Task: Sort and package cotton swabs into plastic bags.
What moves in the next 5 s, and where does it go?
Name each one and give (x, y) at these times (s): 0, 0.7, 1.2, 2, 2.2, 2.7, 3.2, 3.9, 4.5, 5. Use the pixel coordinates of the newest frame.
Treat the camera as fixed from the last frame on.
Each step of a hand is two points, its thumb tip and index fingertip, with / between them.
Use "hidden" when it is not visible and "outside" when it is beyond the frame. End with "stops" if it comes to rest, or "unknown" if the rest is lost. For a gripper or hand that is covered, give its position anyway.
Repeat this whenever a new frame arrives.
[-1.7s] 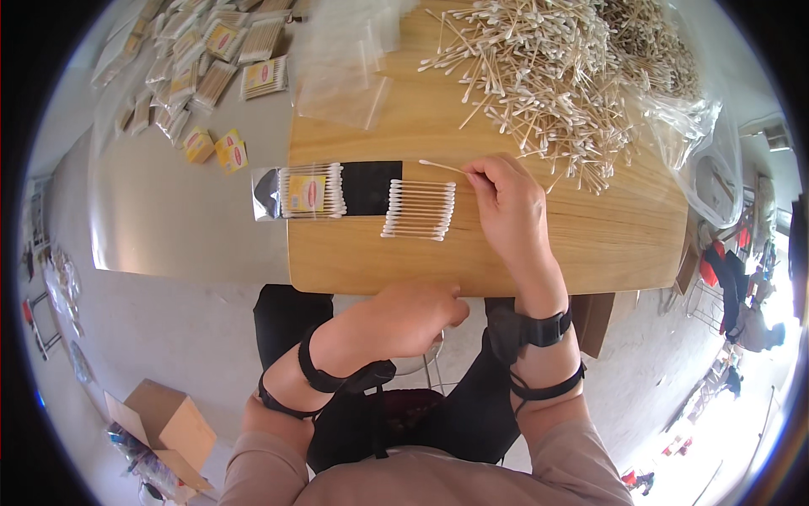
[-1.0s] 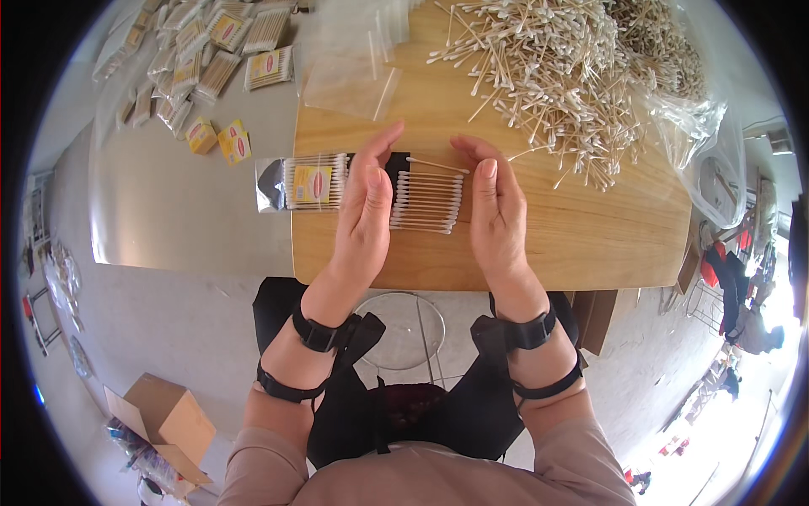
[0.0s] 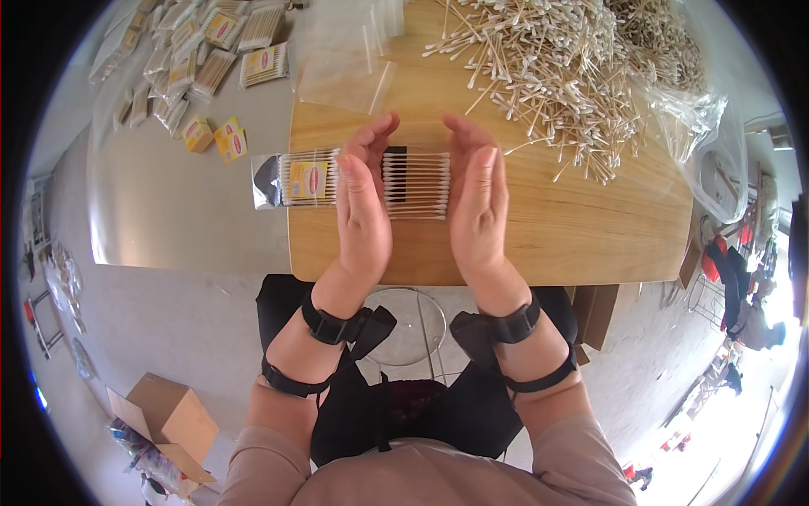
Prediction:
single cotton swab: (417, 154) (424, 150) (424, 150) (424, 150) (424, 150) (424, 150) (424, 150) (454, 117) (475, 105) (479, 113)
left hand: (337, 155)/(385, 117) (366, 153)/(409, 115) unknown
right hand: (486, 149)/(454, 121) (467, 177)/(453, 200) (463, 181)/(457, 206) (465, 174)/(459, 194) (469, 168)/(460, 186) (470, 162)/(458, 175) (464, 159)/(458, 168) (426, 216)/(443, 155) (446, 187)/(475, 133) unknown

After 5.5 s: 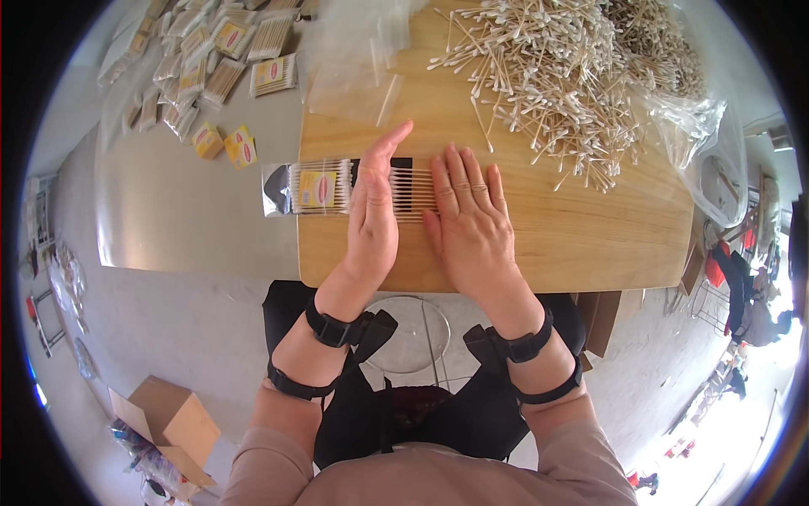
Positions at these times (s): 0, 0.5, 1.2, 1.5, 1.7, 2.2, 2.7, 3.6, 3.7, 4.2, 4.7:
row of cotton swabs: (420, 195) (413, 191) (392, 185) (382, 183) (372, 183) (365, 185) (353, 186) (334, 184) (328, 185) hidden hidden
clear swab bag with yellow label: (308, 188) (308, 188) (336, 188) (339, 185) (338, 185) (315, 190) (319, 190) (325, 186) (314, 188) (299, 187) (307, 188)
left hand: (368, 170)/(401, 128) (319, 170)/(358, 121) (342, 180)/(324, 127) (340, 176)/(324, 125) (336, 177)/(324, 126) (218, 173)/(277, 121) (216, 175)/(279, 123) (231, 174)/(281, 129) (231, 174)/(281, 129) (303, 169)/(332, 128) (436, 186)/(447, 158)

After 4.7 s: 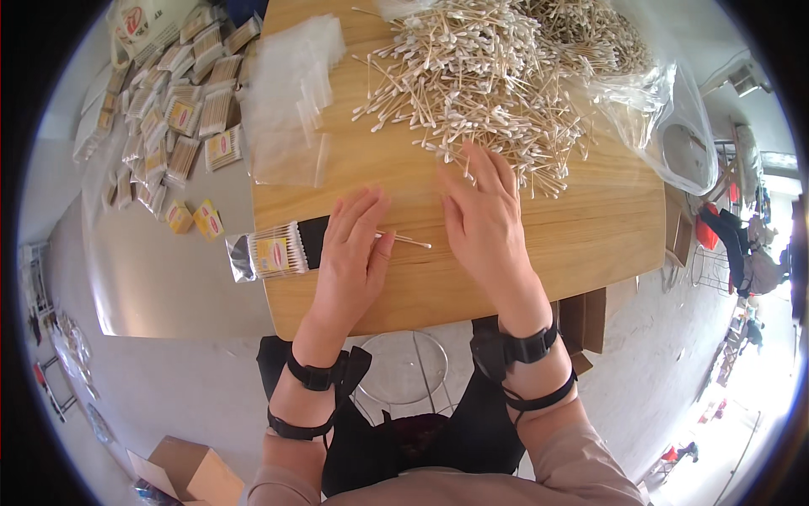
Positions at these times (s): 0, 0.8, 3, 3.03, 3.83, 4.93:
handful of cotton swabs: hidden (416, 210) (475, 190) (480, 189) (446, 200) (486, 215)
left hand: (383, 230)/(387, 202) (377, 229)/(376, 207) (361, 215)/(352, 216) (361, 214)/(353, 215) (374, 225)/(362, 221) (339, 290)/(326, 298)
right hand: (452, 202)/(447, 176) (424, 207)/(421, 197) (472, 199)/(462, 188) (472, 201)/(461, 188) (429, 208)/(425, 198) (529, 165)/(506, 203)

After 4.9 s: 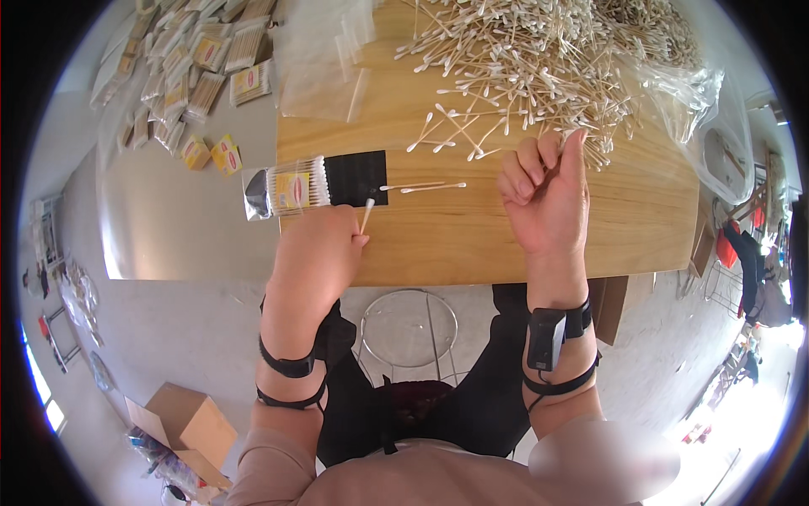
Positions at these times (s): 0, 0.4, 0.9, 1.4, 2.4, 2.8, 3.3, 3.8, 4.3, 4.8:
handful of cotton swabs: (528, 175) (541, 183) (527, 190) (528, 189) (550, 182) (553, 188) (540, 192) (490, 204) (494, 201) (499, 198)
white-tipped wooden swab: (365, 218) (430, 216) (429, 204) stops
left hand: (360, 237)/(345, 244) (409, 223)/(406, 219) (384, 187)/(380, 180) (420, 153)/(414, 137) (414, 153)/(404, 148) (397, 148)/(385, 146) (413, 156)/(408, 152) (450, 179)/(454, 166) (379, 179)/(379, 169) (382, 173)/(376, 170)
right hand: (579, 131)/(552, 165) (566, 137)/(542, 141) (543, 140)/(532, 140) (559, 139)/(545, 159) (550, 140)/(539, 122) (572, 140)/(563, 150) (562, 129)/(553, 163) (509, 131)/(483, 154) (482, 121)/(494, 124) (483, 127)/(500, 128)

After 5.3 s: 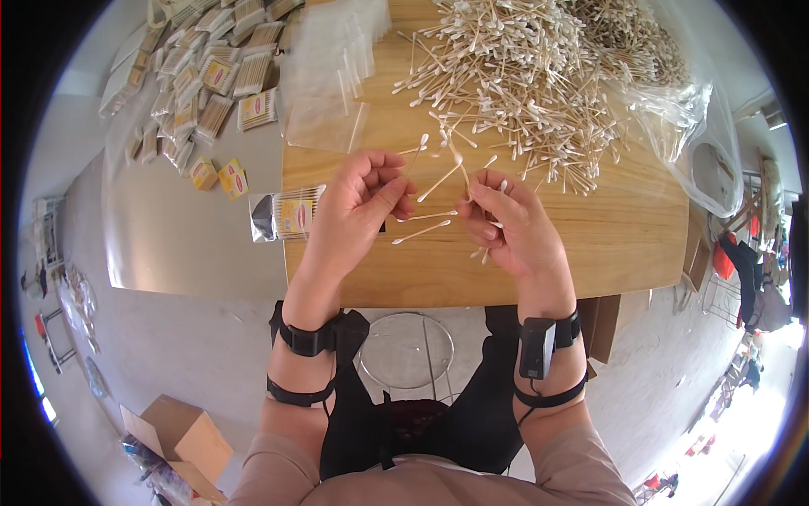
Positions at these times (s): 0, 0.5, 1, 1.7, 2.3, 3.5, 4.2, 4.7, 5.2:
handful of cotton swabs: (490, 221) (496, 217) (504, 216) (519, 206) (510, 203) (505, 209) (498, 208) (468, 203) (466, 203)
left hand: (397, 181)/(398, 167) (415, 189)/(422, 160) (410, 184)/(420, 179) (394, 175)/(389, 173) (407, 183)/(396, 182) (411, 178)/(419, 184) (400, 178)/(388, 177) (390, 176)/(383, 174) (383, 182)/(383, 170)
right hand: (471, 185)/(468, 196) (492, 187)/(474, 169) (498, 174)/(484, 168) (550, 155)/(529, 173) (543, 157)/(522, 167) (524, 161)/(512, 168) (521, 162)/(507, 173) (523, 162)/(478, 160) (520, 165)/(479, 163)

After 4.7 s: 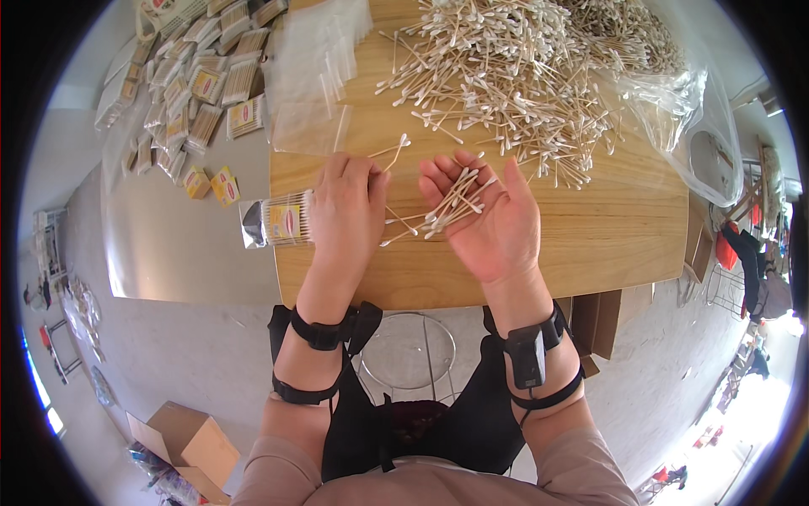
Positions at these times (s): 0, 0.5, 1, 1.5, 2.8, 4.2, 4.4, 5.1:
handful of cotton swabs: (458, 201) (455, 202) (464, 195) (527, 203) hidden hidden hidden hidden
white-tipped wooden swab: (406, 233) (406, 233) (406, 233) (422, 206) hidden hidden hidden hidden
left hand: (378, 177)/(370, 175) (369, 183)/(368, 171) (377, 206)/(372, 197) (400, 206)/(391, 200) (406, 197)/(413, 185) (397, 198)/(382, 185) (405, 202)/(398, 195) (396, 191)/(391, 186)
right hand: (513, 157)/(466, 157) (510, 160)/(467, 160) (529, 153)/(471, 138) (568, 156)/(555, 168) (624, 254)/(622, 242) (468, 203)/(475, 200) (475, 194)/(480, 189) (470, 184)/(465, 163)

